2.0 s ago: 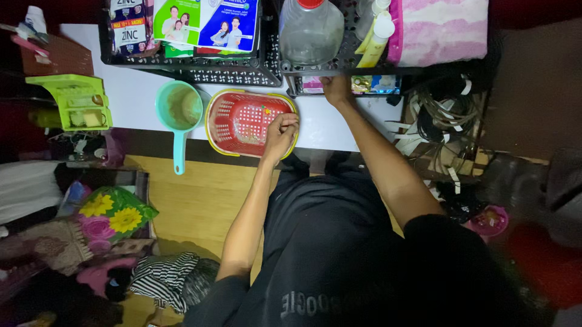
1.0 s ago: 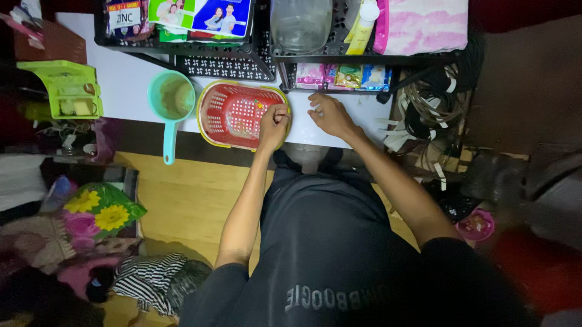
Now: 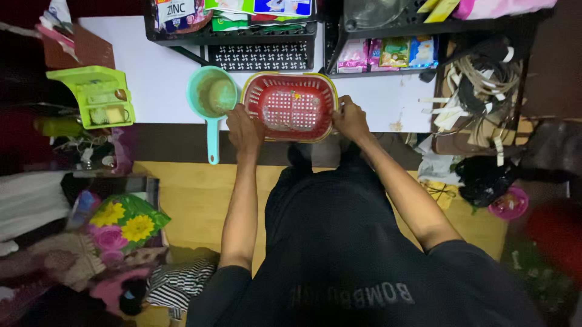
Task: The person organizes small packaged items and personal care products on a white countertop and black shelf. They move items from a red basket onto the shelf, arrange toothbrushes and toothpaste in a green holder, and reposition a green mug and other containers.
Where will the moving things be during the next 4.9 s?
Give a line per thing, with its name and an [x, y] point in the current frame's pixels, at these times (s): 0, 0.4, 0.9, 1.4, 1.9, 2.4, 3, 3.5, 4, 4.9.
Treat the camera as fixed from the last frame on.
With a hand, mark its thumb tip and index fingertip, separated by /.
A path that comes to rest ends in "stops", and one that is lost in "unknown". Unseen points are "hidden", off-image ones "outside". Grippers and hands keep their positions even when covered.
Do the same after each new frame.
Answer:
red plastic basket with yellow handles: [289, 107] [306, 108] [348, 110] [385, 105] [394, 103] [397, 102] stops
left hand: [254, 120]/[245, 109] [268, 122]/[255, 107] [307, 125]/[300, 103] [347, 124]/[341, 103] [357, 122]/[350, 99] [359, 122]/[354, 97] [354, 122]/[340, 100] [304, 127]/[294, 110] [221, 127]/[215, 115] [193, 111]/[190, 103]
right hand: [333, 112]/[340, 103] [350, 111]/[355, 102] [396, 125]/[406, 115] [437, 124]/[447, 113] [447, 123]/[455, 111] [448, 124]/[457, 111] [436, 118]/[447, 105] [348, 123]/[346, 111] [268, 130]/[268, 119] [229, 107]/[236, 103]

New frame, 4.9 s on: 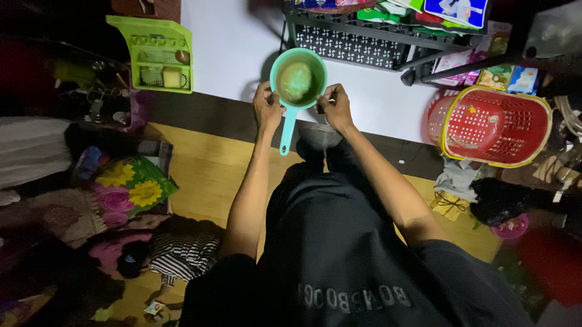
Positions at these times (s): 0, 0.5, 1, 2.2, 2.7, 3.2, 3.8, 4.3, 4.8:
mint green water dipper: [298, 79] [330, 87] [387, 99] [410, 98] [414, 98] stops
left hand: [277, 93]/[273, 84] [309, 100]/[305, 87] [372, 112]/[367, 98] [413, 116]/[402, 105] [385, 116]/[375, 104] [335, 115]/[324, 103] [268, 121]/[260, 109] [247, 114]/[239, 103] [203, 82]/[193, 70]
right hand: [319, 96]/[326, 92] [355, 104]/[361, 101] [421, 120]/[425, 116] [452, 135]/[468, 121] [441, 129]/[453, 109] [375, 124]/[380, 102] [291, 119]/[292, 101] [267, 110]/[265, 95] [233, 81]/[229, 66]

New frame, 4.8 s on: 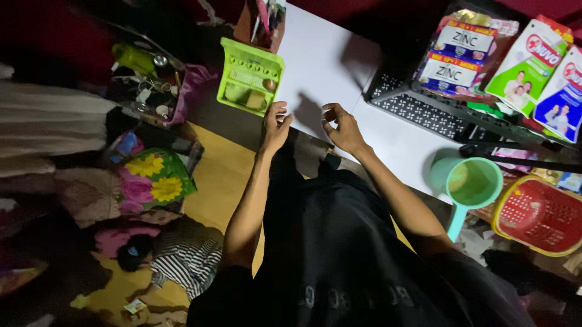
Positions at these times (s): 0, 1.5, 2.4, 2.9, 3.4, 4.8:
brown toothbrush holder with toothpaste: [262, 25] [293, 37] [342, 71] [342, 91] [331, 97] [323, 94]
left hand: [291, 115]/[285, 103] [269, 35]/[275, 26] [316, 71]/[328, 54] [324, 92]/[335, 75] [318, 104]/[324, 86] [370, 118]/[376, 102]
right hand: [325, 123]/[325, 108] [307, 55]/[300, 33] [361, 75]/[360, 74] [366, 96]/[365, 95] [360, 103]/[357, 99] [399, 108]/[407, 106]

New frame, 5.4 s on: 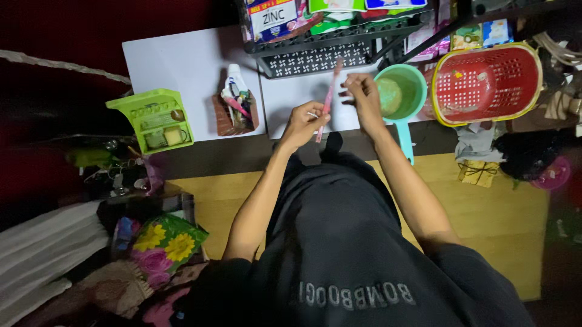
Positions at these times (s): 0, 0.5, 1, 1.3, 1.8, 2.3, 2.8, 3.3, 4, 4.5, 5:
brown toothbrush holder with toothpaste: [236, 113] [236, 113] [236, 113] [236, 113] [236, 113] [236, 113] [236, 113] [256, 122] [245, 113] stops
light pink toothbrush: [328, 100] [329, 81] [345, 68] [352, 61] [361, 55] [358, 56] [363, 60] stops
clear toothbrush with dark head: hidden hidden hidden hidden hidden hidden hidden hidden [249, 118] [278, 118] [300, 109]
left hand: [329, 117]/[328, 113] [336, 86]/[333, 84] [317, 98]/[320, 93] [316, 100]/[319, 95] [312, 103]/[315, 99] [311, 105]/[313, 100] [291, 108]/[289, 100] [248, 116]/[248, 109] [253, 124]/[246, 118] [279, 126]/[281, 126] [301, 103]/[301, 105]
right hand: [350, 82]/[349, 78] [336, 110]/[332, 109] [345, 84]/[342, 83] [352, 73]/[348, 73] [357, 63]/[355, 63] [352, 72]/[356, 66] [314, 92]/[310, 86] [269, 117]/[266, 105] [260, 103]/[266, 101] [302, 110]/[290, 118] [307, 134]/[306, 130]

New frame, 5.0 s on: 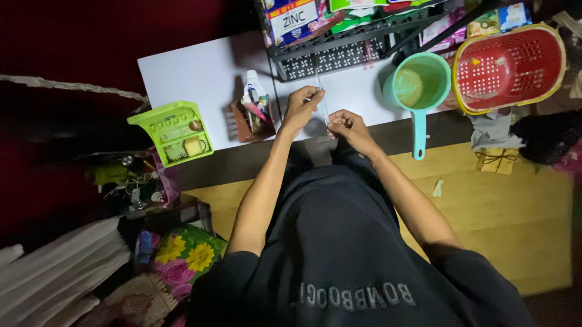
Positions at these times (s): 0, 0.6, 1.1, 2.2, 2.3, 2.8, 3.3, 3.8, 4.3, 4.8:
brown toothbrush holder with toothpaste: [254, 120] [254, 120] [254, 120] [254, 120] [254, 120] [254, 120] [266, 118] [271, 124] [274, 113] [250, 113]
clear toothbrush with dark head: [323, 100] [358, 69] [364, 50] [371, 44] [371, 43] [358, 53] stops
hot pink toothbrush: [256, 111] [256, 111] [256, 111] [256, 111] [256, 111] [256, 111] [260, 111] [265, 111] [291, 107] [312, 113]
left hand: [323, 94]/[322, 96] [333, 90]/[336, 85] [331, 93]/[333, 89] [330, 92]/[332, 88] [328, 93]/[330, 89] [318, 95]/[316, 87] [269, 108]/[267, 100] [254, 115]/[253, 107] [284, 117]/[281, 103] [307, 126]/[310, 124]
right hand: [331, 125]/[329, 121] [360, 92]/[358, 89] [365, 66]/[364, 63] [372, 59]/[375, 50] [370, 60]/[373, 54] [341, 80]/[338, 76] [284, 112]/[280, 101] [262, 113]/[267, 105] [300, 90]/[298, 85] [333, 72]/[328, 72]

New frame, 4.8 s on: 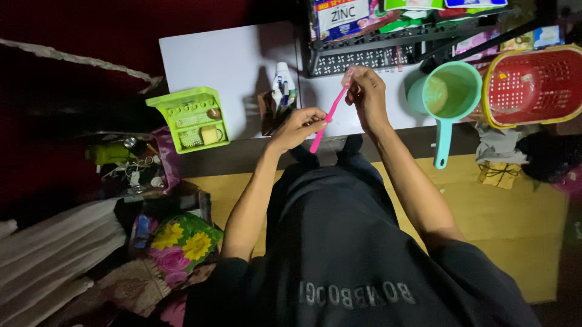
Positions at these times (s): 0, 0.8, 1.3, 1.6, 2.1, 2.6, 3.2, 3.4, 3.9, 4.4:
brown toothbrush holder with toothpaste: [277, 112] [277, 112] [277, 112] [277, 112] [277, 112] [277, 112] [277, 112] [262, 119] [270, 121] [272, 113]
hot pink toothbrush: [331, 112] [348, 76] [356, 57] [359, 54] [363, 56] [363, 58] [354, 69] stops
toothbrush with yellow head: hidden hidden hidden hidden hidden hidden hidden hidden [276, 107] [296, 103]
left hand: [326, 125]/[328, 123] [334, 86]/[336, 81] [326, 92]/[329, 87] [327, 92]/[330, 86] [326, 91]/[329, 86] [324, 91]/[326, 86] [293, 104]/[293, 96] [277, 109]/[277, 103] [268, 111]/[267, 106] [287, 114]/[286, 103]
right hand: [358, 74]/[352, 73] [346, 100]/[344, 98] [354, 73]/[351, 70] [356, 69]/[353, 67] [360, 67]/[360, 65] [362, 71]/[359, 70] [317, 93]/[315, 89] [297, 100]/[296, 93] [278, 109]/[282, 100] [304, 102]/[304, 91]

